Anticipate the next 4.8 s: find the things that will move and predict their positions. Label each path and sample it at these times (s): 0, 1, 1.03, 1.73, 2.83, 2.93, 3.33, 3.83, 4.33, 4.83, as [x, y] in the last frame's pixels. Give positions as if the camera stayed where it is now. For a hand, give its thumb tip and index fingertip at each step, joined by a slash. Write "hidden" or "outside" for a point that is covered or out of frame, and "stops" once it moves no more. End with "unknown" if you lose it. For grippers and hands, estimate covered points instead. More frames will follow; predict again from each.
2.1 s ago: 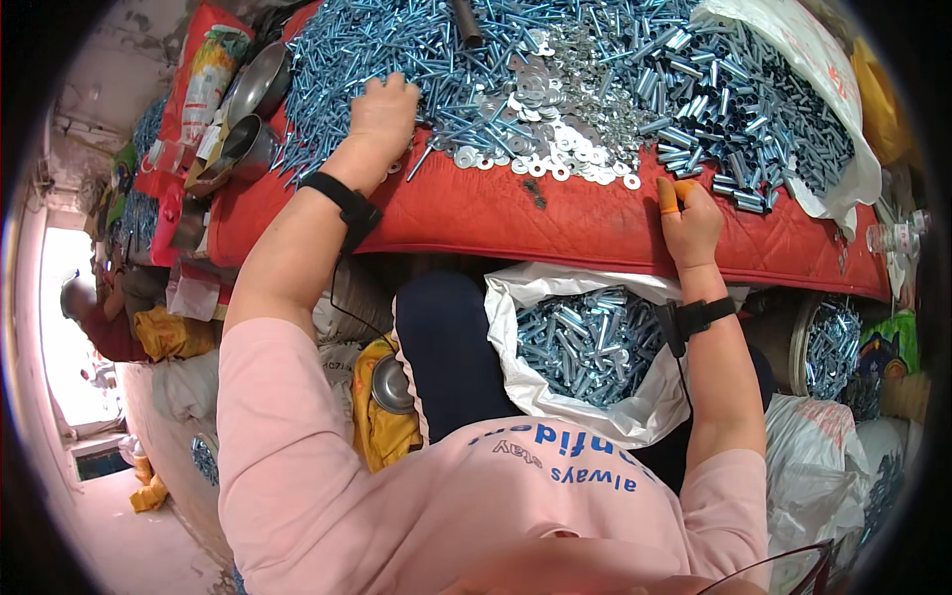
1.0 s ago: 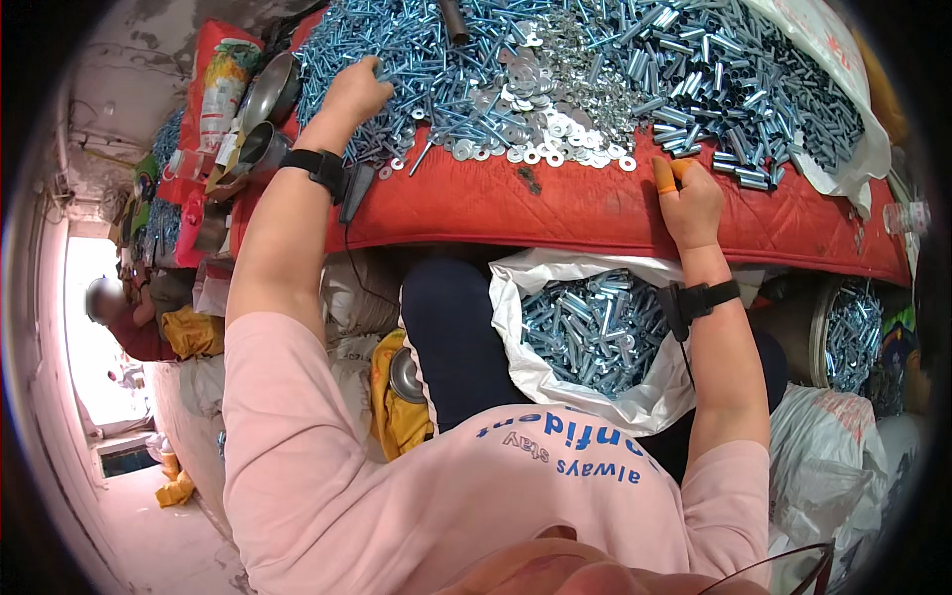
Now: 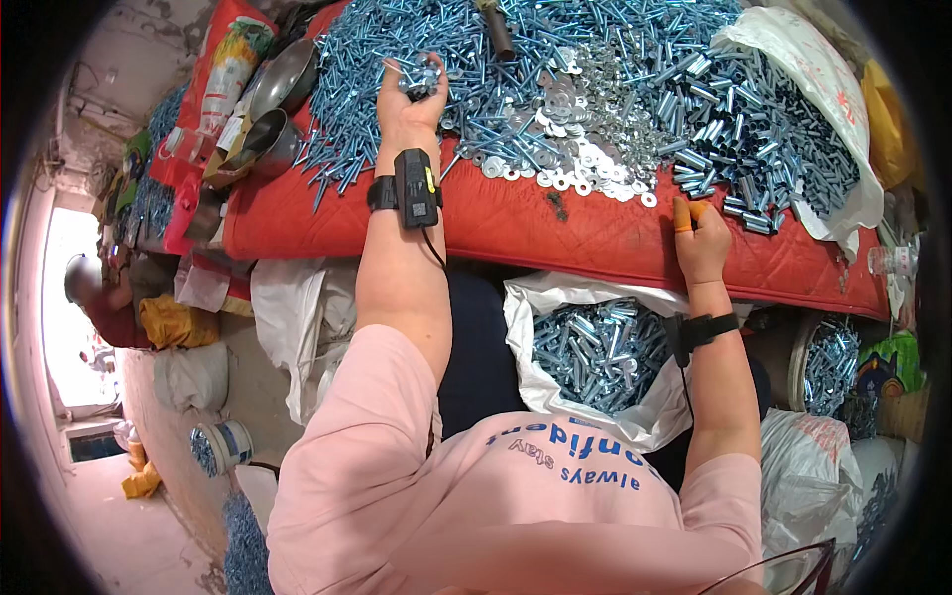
bunch of blue steel bolts: [418, 77] [417, 97] [416, 98] [484, 191] [528, 162] [525, 159] [526, 161] [515, 153] [506, 147] [526, 153]
left hand: [396, 62]/[409, 58] [413, 74]/[423, 75] [413, 77]/[423, 78] [495, 166]/[494, 142] [526, 136]/[538, 120] [520, 128]/[532, 121] [519, 123]/[538, 122] [501, 113]/[519, 114] [492, 113]/[501, 118] [520, 121]/[531, 118]
right hand: [676, 202]/[684, 210] [674, 200]/[682, 209] [673, 200]/[682, 209] [670, 202]/[680, 209] [559, 98]/[553, 84] [561, 97]/[553, 84] [523, 106]/[514, 99] [525, 139]/[504, 123] [523, 170]/[533, 140] [534, 94]/[538, 83]

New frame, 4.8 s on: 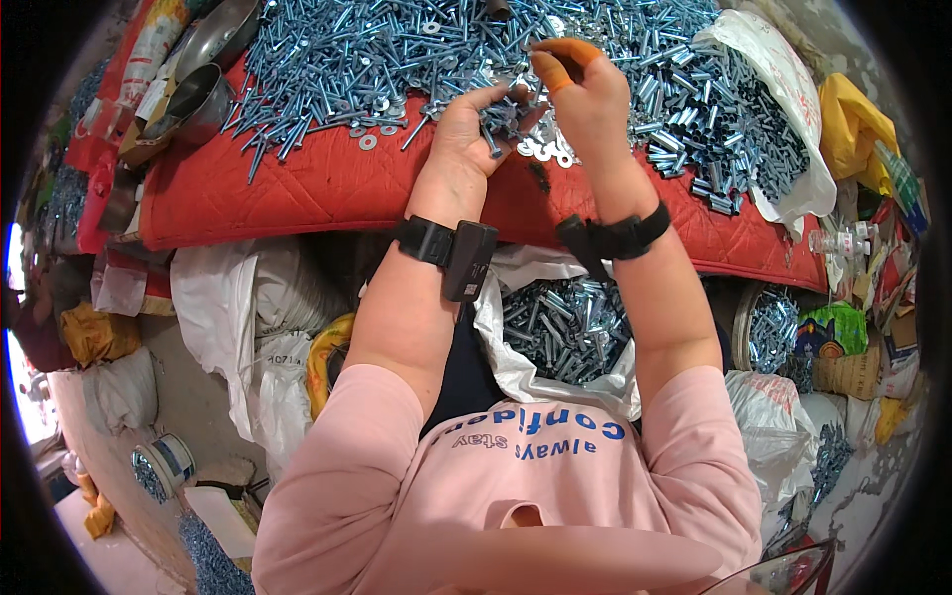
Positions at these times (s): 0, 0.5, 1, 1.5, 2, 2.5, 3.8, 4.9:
bunch of blue steel bolts: [501, 119] [494, 116] [496, 119] [490, 124] [497, 123] [515, 130] [539, 145] [527, 143]
left hand: [500, 84]/[511, 83] [493, 83]/[501, 81] [493, 84]/[501, 86] [495, 89]/[502, 88] [492, 86]/[509, 87] [523, 93]/[531, 88] [559, 150]/[564, 136] [539, 105]/[552, 100]
right hand: [534, 57]/[537, 47] [534, 129]/[534, 93] [649, 153]/[655, 141] [738, 268]/[747, 258] [561, 134]/[557, 122] [553, 107]/[548, 88] [540, 102]/[538, 92] [551, 110]/[552, 84]

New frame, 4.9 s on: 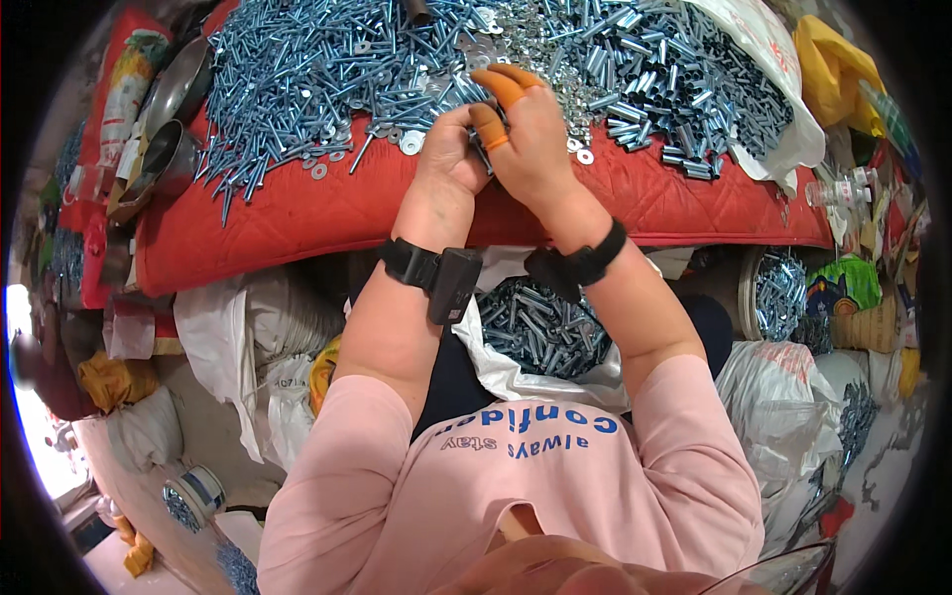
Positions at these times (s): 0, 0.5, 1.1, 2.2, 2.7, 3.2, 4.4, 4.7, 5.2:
bunch of blue steel bolts: [479, 141] [490, 141] [481, 125] [503, 135] [511, 134] [503, 124] [547, 142] [552, 155] [523, 136]
left hand: [483, 100]/[497, 93] [487, 103]/[502, 103] [464, 92]/[485, 88] [509, 108]/[523, 105] [524, 119]/[537, 116] [533, 125]/[547, 119] [567, 167]/[569, 142] [569, 178]/[580, 157] [527, 123]/[535, 119]
right hand: [488, 105]/[485, 77] [502, 112]/[500, 87] [512, 132]/[516, 119] [508, 168]/[504, 154] [543, 127]/[556, 100] [516, 110]/[520, 87] [536, 108]/[532, 104] [557, 79]/[552, 74] [568, 148]/[570, 138]

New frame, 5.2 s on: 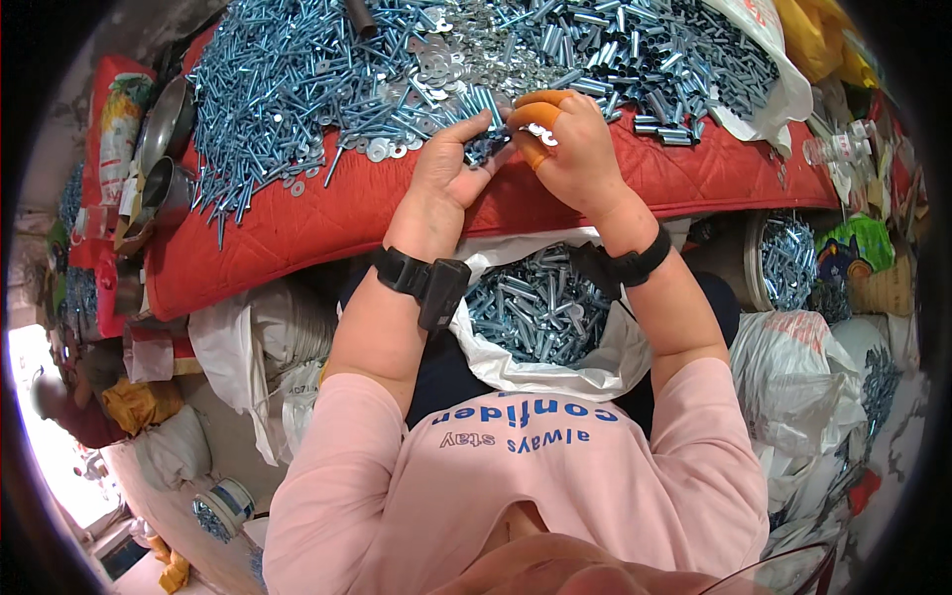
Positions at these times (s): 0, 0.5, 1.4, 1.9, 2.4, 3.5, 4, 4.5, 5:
bunch of blue steel bolts: [482, 128] [531, 153] [442, 111] [505, 123] [497, 128] [521, 127] [498, 118] [513, 122] [511, 124]
metal anchor sleeve: hidden hidden hidden hidden hidden hidden hidden [568, 108] [552, 143]
left hand: [483, 115]/[493, 109] [553, 154]/[574, 151] [453, 100]/[460, 96] [523, 127]/[531, 131] [519, 134]/[521, 129] [539, 144]/[534, 131] [523, 131]/[516, 116] [527, 137]/[524, 124] [534, 141]/[530, 131]
right hand: [522, 133]/[521, 122] [547, 156]/[544, 129] [518, 143]/[503, 140] [570, 127]/[570, 118] [632, 135]/[637, 130] [565, 117]/[565, 104] [572, 97]/[564, 83] [578, 110]/[570, 95] [566, 144]/[555, 129]

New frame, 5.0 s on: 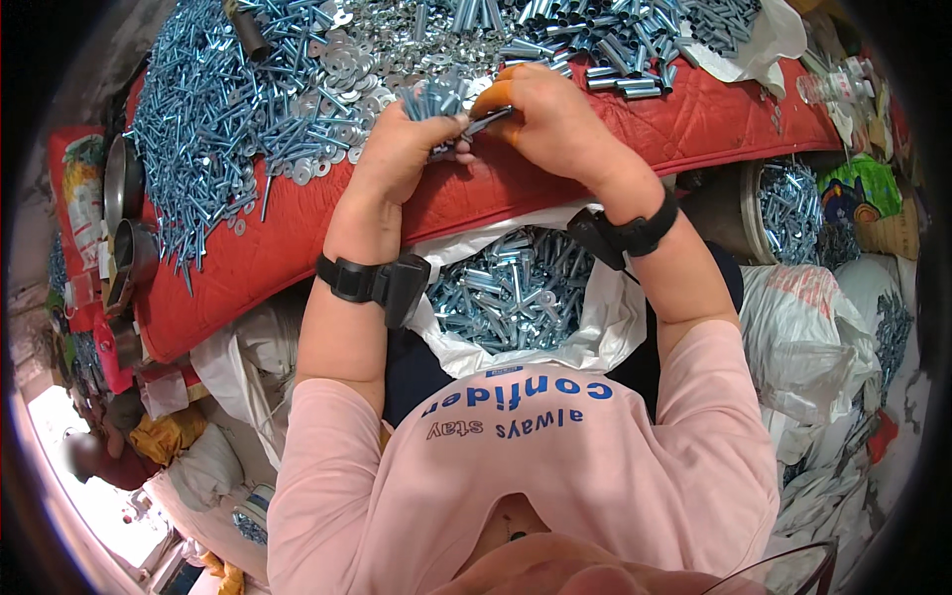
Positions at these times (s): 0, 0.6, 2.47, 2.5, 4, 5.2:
bunch of blue steel bolts: [436, 109] [435, 116] [440, 127] [443, 134] [431, 107] [438, 108]
metal anchor sleeve: [488, 120] [481, 115] [486, 136] [486, 142] hidden hidden
metal anchor sleeve: hidden hidden hidden hidden [515, 67] [487, 110]
left hand: [466, 123]/[461, 111] [463, 130]/[461, 115] [466, 151]/[471, 135] [466, 155]/[473, 139] [466, 112]/[454, 107] [469, 121]/[466, 115]
right hand: [504, 119]/[488, 105] [503, 98]/[500, 85] [511, 122]/[511, 106] [507, 130]/[508, 114] [533, 67]/[531, 60] [516, 93]/[509, 78]

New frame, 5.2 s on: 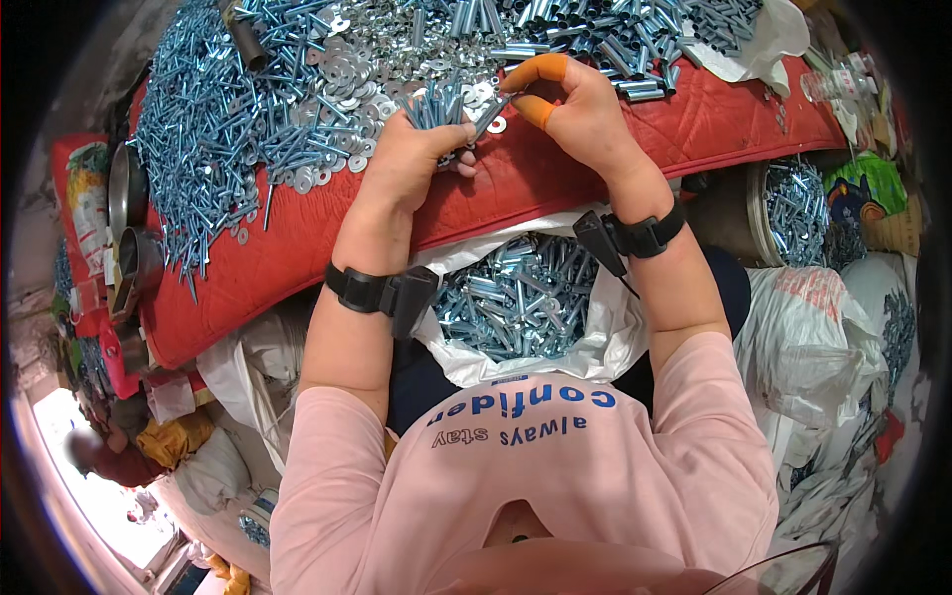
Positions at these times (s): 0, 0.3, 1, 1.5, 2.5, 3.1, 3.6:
bunch of blue steel bolts: [439, 115] [444, 120] [435, 127] [433, 124] [428, 123] [432, 125] [455, 159]
metal anchor sleeve: [488, 116] [489, 132] [484, 137] [484, 131] [477, 130] [482, 133] [486, 151]
left hand: [470, 127]/[467, 121] [475, 136]/[474, 128] [469, 138]/[478, 135] [468, 135]/[471, 130] [461, 135]/[462, 130] [466, 139]/[465, 135] [481, 180]/[486, 171]
right hand: [517, 98]/[509, 82] [512, 113]/[502, 100] [515, 111]/[502, 97] [510, 110]/[502, 97] [512, 112]/[510, 87] [510, 115]/[513, 98] [502, 127]/[517, 112]

